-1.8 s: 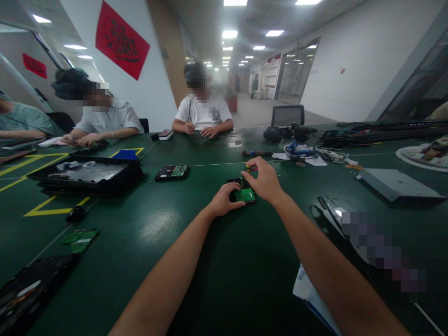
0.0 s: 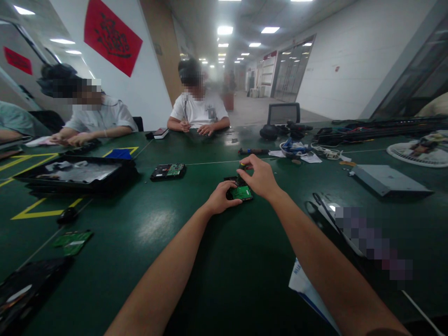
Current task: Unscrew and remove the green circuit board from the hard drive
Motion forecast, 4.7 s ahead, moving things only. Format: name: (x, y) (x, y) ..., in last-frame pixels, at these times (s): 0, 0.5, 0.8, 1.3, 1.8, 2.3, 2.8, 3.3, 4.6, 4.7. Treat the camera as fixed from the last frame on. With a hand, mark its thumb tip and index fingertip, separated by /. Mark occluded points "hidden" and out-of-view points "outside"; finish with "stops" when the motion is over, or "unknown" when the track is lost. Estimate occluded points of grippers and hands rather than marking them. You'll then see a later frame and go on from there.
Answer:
right hand: (240, 170)/(241, 166) (241, 167)/(241, 166) (242, 167)/(243, 166) (239, 167)/(239, 168) (234, 169)/(236, 170) (242, 162)/(236, 171) (237, 165)/(234, 172) (238, 166)/(238, 172) stops

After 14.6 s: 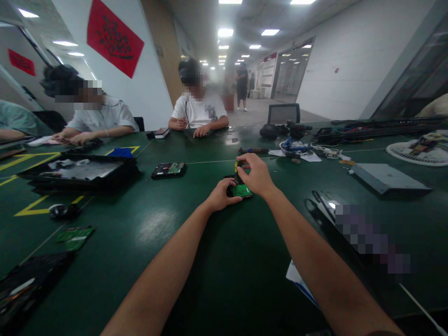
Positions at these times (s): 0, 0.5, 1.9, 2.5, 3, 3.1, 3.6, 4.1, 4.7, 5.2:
left hand: (240, 200)/(237, 185) (240, 200)/(237, 185) (241, 200)/(239, 183) (240, 199)/(238, 183) (240, 199)/(238, 184) (240, 199)/(237, 184) (240, 199)/(237, 183) (240, 199)/(235, 175) stops

